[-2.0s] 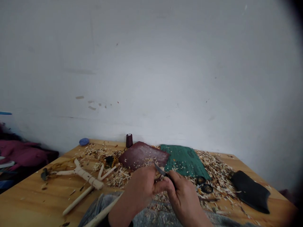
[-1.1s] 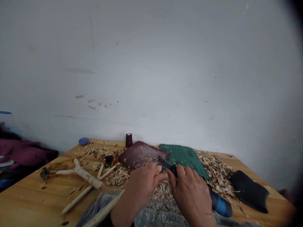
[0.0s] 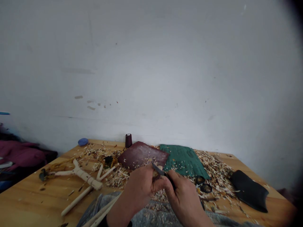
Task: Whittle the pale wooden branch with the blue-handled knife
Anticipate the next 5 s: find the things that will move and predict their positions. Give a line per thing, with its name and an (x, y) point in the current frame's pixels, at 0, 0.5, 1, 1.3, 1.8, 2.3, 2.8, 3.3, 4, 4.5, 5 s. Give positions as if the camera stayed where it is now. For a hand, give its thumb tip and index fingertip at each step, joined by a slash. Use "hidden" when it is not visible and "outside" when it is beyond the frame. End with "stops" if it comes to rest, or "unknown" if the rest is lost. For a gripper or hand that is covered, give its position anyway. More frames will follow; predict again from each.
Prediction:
blue-handled knife: (170, 180) (171, 181) (175, 181) (177, 179) (173, 179) (172, 180) (176, 180) (181, 177) (172, 180) (172, 181) (176, 179)
pale wooden branch: (112, 204) (112, 204) (113, 205) (114, 204) (114, 204) (109, 206) (111, 208) (113, 207) (106, 210) (107, 209) (112, 207)
left hand: (168, 179)/(161, 181) (168, 178)/(162, 180) (168, 177)/(159, 185) (167, 177)/(159, 184) (168, 178)/(158, 176) (167, 179)/(159, 182) (167, 178)/(163, 185) (163, 174)/(157, 181) (163, 178)/(160, 182) (165, 183)/(158, 191) (168, 180)/(162, 182)
right hand: (163, 178)/(165, 185) (163, 179)/(165, 188) (166, 178)/(169, 183) (168, 179)/(171, 183) (165, 175)/(168, 185) (163, 179)/(166, 189) (166, 178)/(170, 184) (168, 174)/(174, 180) (164, 177)/(166, 186) (164, 180)/(167, 187) (167, 178)/(169, 184)

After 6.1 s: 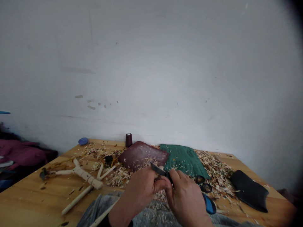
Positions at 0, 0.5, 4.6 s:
blue-handled knife: (175, 180) (174, 179) (186, 197)
pale wooden branch: (111, 207) (111, 207) outside
left hand: (169, 182)/(166, 185) (172, 185)/(160, 170) (155, 218)/outside
right hand: (165, 178)/(169, 183) (167, 174)/(167, 183) (180, 194)/(176, 189)

